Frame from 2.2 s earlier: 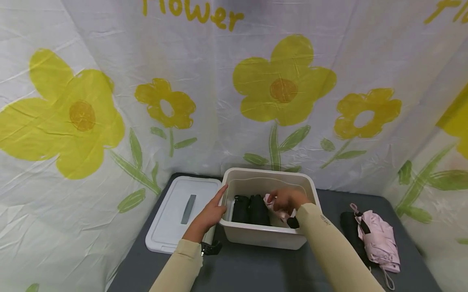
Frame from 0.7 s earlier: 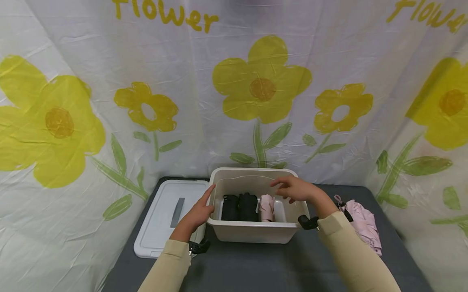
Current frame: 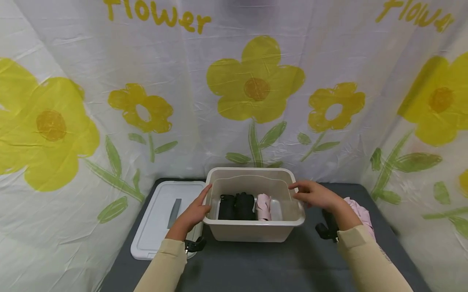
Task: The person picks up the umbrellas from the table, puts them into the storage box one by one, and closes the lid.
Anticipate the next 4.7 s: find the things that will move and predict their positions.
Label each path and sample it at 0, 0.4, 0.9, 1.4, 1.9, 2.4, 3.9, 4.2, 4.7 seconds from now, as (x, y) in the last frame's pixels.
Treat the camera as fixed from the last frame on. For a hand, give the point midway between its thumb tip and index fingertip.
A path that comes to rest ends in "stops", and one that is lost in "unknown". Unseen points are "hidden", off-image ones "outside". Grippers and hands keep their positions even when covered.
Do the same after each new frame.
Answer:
pink folded umbrella with black lining: (355, 210) (355, 210) (355, 210) (355, 210) (355, 210) (353, 217) (345, 208) (340, 204) (332, 196)
right hand: (287, 191) (298, 196) (310, 200) (323, 207) unknown

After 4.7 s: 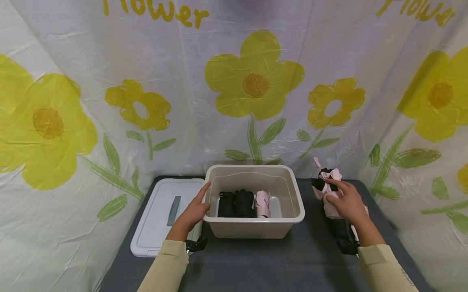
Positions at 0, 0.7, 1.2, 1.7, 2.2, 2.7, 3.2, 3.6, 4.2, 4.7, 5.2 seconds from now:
pink folded umbrella with black lining: (331, 194) (322, 185) (313, 180) (305, 178) (292, 178) (284, 182) (280, 187) (279, 190) (279, 193) (274, 202) (275, 203)
right hand: (321, 186) (315, 177) (308, 173) (299, 170) (284, 173) (274, 177) (268, 182) (266, 187) (266, 188) (269, 186) (270, 187)

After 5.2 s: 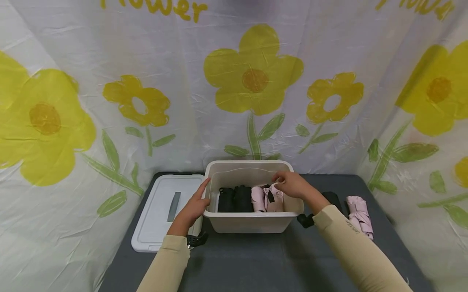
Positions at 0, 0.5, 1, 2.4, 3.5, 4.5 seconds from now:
right hand: (269, 183) (278, 179) (291, 177) (313, 192) (318, 206) (322, 208)

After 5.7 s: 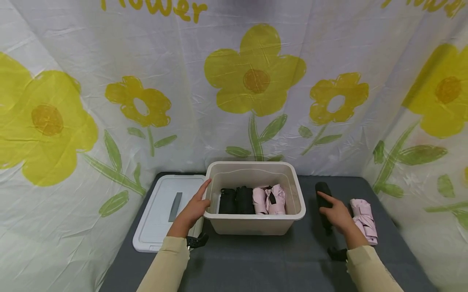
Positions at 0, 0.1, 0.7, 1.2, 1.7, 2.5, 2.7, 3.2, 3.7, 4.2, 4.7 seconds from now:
black folded umbrella: (325, 206) (324, 205) (317, 197) (313, 191) (308, 183) (292, 178) (289, 177) (281, 178) (278, 185) (253, 198) (253, 198)
right hand: (315, 199) (315, 197) (310, 189) (305, 182) (300, 176) (284, 173) (280, 172) (271, 173) (267, 180) (268, 179) (275, 179)

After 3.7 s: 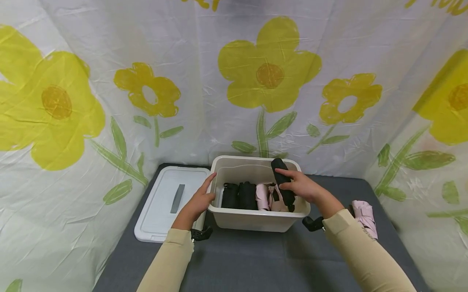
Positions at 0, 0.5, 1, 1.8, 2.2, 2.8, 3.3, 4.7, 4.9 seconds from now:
black folded umbrella: (283, 182) (257, 194) stops
right hand: (273, 177) (274, 176) (282, 177) (304, 181) (313, 183) (323, 192) (330, 201) (347, 212) (346, 214)

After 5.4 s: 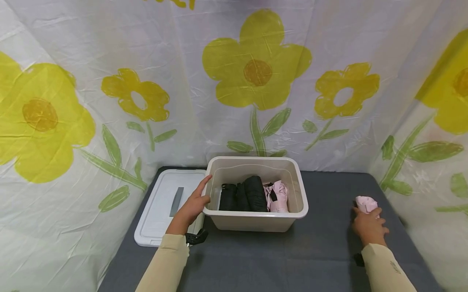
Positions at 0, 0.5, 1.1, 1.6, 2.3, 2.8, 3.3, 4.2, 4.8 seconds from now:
pink folded umbrella with wrist loop: (369, 216) (370, 214) (361, 208) (350, 204) (335, 193) (327, 188) (317, 184) (287, 180) (273, 183)
right hand: (352, 212) (354, 214) (347, 208) (337, 199) (323, 186) (317, 180) (309, 174) (286, 171) (272, 176)

